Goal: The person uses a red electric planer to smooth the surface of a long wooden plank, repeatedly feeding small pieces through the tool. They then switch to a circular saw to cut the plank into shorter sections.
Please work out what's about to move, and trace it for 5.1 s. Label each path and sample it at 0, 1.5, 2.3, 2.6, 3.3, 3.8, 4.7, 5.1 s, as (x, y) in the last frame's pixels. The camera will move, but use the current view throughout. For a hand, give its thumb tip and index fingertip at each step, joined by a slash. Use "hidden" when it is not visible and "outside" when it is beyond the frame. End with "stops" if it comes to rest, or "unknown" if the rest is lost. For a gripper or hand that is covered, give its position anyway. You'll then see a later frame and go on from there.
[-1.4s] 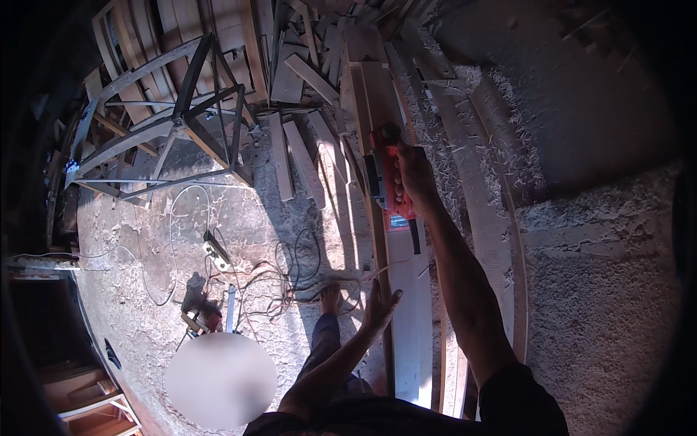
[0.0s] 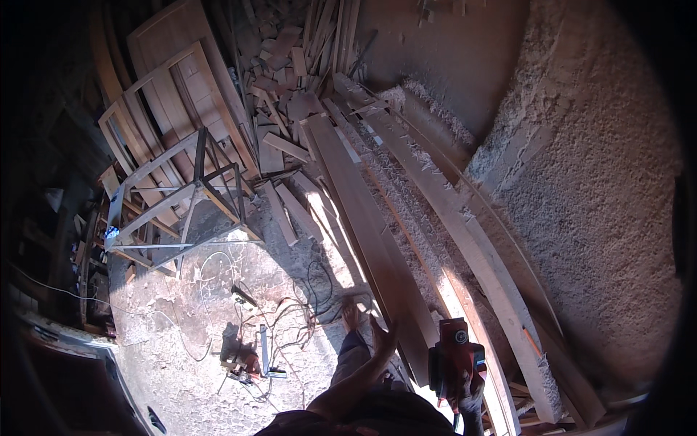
red electric planer: (456, 365) (448, 379) (453, 380) (454, 381) (448, 375) (470, 401) (443, 394) (433, 367)
long wooden plank: (376, 245) (294, 184) (350, 163) (359, 161) (322, 178) (372, 260) (387, 267) (390, 261)
left hand: (398, 319)/(369, 313) (350, 229)/(373, 208) (342, 225)/(366, 199) (342, 231)/(364, 201) (347, 256)/(370, 226) (389, 309)/(379, 301) (439, 376)/(391, 366) (430, 341)/(379, 333)
right hand: (465, 370)/(460, 362) (445, 385)/(447, 385) (453, 380)/(450, 375) (453, 382)/(448, 375) (447, 379)/(446, 378) (478, 410)/(470, 411) (449, 411)/(447, 394) (439, 374)/(435, 366)

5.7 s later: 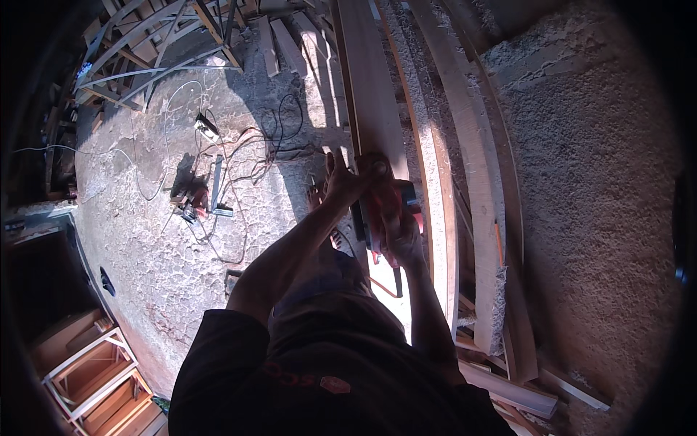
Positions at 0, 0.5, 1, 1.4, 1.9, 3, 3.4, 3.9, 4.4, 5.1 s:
red electric planer: (384, 207) (381, 210) (376, 140) (368, 63) (359, 9) outside outside outside outside outside
long wooden plank: (372, 109) (374, 110) (365, 95) (365, 95) (365, 95) (355, 41) (360, 53) (368, 55) (368, 42) (367, 32)
left hand: (382, 172)/(330, 152) (377, 181)/(331, 157) (353, 204)/(356, 195) (342, 195)/(335, 193) (359, 72)/(333, 69) (365, 44)/(345, 40) (367, 57)/(347, 51) (370, 58)/(343, 51) (364, 25)/(328, 28) (366, 31)/(333, 35)
right hand: (386, 208)/(381, 209) (380, 220)/(382, 212) (379, 124)/(377, 138) (369, 41)/(367, 65) outside/(353, 6) outside outside/(347, 4) outside/(349, 2) outside outside

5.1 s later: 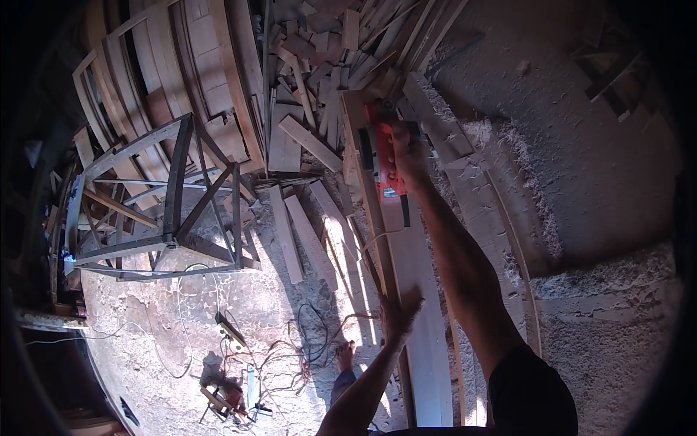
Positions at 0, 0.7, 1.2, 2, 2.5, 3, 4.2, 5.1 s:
red electric planer: (389, 150) outside outside outside outside outside (442, 350) (426, 255)
long wooden plank: (412, 262) (415, 355) (416, 419) outside (425, 431) (442, 429) (434, 347) (440, 338)
left hand: (423, 302)/(379, 292) outside/(403, 421) outside outside outside outside (430, 408)/(418, 394) (436, 413)/(418, 397)
right hand: (395, 127)/(390, 149) outside outside outside outside outside (441, 346)/(436, 337) (426, 217)/(419, 239)

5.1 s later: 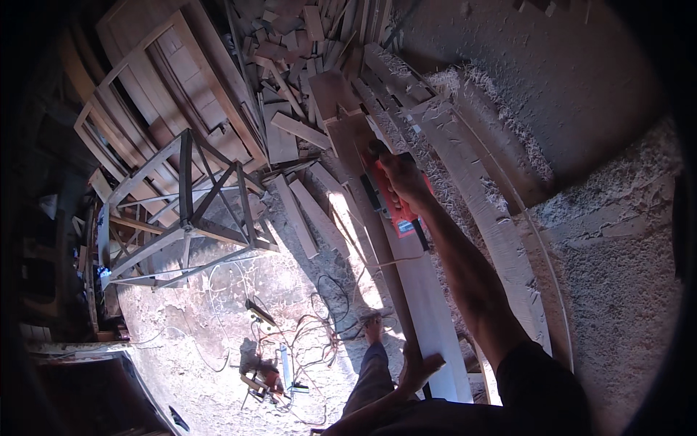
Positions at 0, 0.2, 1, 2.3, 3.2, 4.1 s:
red electric planer: (393, 189) (422, 272) (376, 147) (366, 157) outside outside
long wooden plank: (416, 262) (414, 264) (401, 230) (398, 232) (439, 381) outside
left hand: (444, 357)/(425, 342) (443, 358)/(430, 343) (446, 363)/(424, 336) (448, 363)/(420, 342) (455, 419)/(425, 398) outside
right hand: (383, 155)/(386, 177) (423, 262)/(425, 277) (369, 110)/(375, 130) (360, 122)/(366, 140) outside outside

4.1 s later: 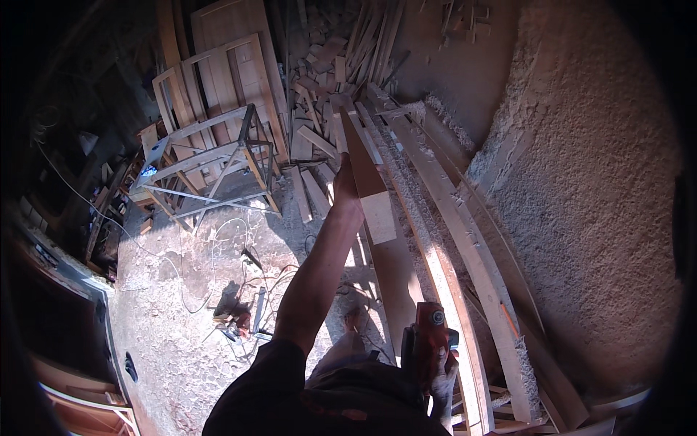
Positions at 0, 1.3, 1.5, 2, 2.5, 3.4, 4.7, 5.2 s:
red electric planer: (430, 343) (433, 352) (431, 353) (439, 358) (441, 354) (406, 340) (398, 331) (380, 247)
long wooden plank: (366, 174) (372, 160) (370, 157) (390, 217) (388, 237) (382, 236) (379, 233) (370, 209)
left hand: (344, 154)/(365, 156) (349, 140)/(362, 137) (351, 140)/(358, 136) (379, 210)/(385, 211) (394, 262)/(377, 250) (379, 243)/(376, 229) (358, 230)/(372, 244) (341, 285)/(358, 295)
right hand: (443, 348)/(433, 351) (440, 353)/(431, 362) (438, 353)/(428, 360) (450, 356)/(438, 361) (450, 365)/(441, 373) (407, 348)/(405, 353) (399, 339)/(398, 346) (381, 228)/(382, 244)

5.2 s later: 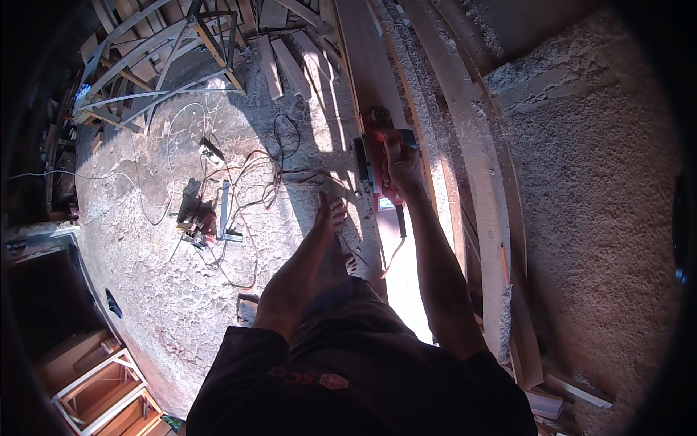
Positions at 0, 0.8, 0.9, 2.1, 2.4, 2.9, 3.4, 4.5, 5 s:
red electric planer: (383, 158) (429, 299) (425, 300) (417, 290) (417, 287) (418, 287) (418, 289) (441, 293) (405, 244)
long wooden plank: (376, 104) (383, 125) (376, 126) (372, 45) (376, 43) (424, 38) (411, 23) (384, 125) (383, 115)
left hand: (322, 189)/(340, 197) (394, 223)/(370, 197) (389, 221)/(369, 198) (377, 33)/(419, 45) (382, 29)/(422, 36) (383, 38)/(418, 38) (373, 35)/(399, 23) (384, 195)/(372, 179) (376, 284)/(378, 278)
right hand: (390, 134)/(386, 153) (442, 299)/(434, 289) (438, 305)/(430, 295) (420, 291)/(414, 294) (419, 289)/(412, 294) (422, 289)/(414, 295) (423, 291)/(414, 297) (451, 302)/(438, 297) (404, 251)/(404, 244)

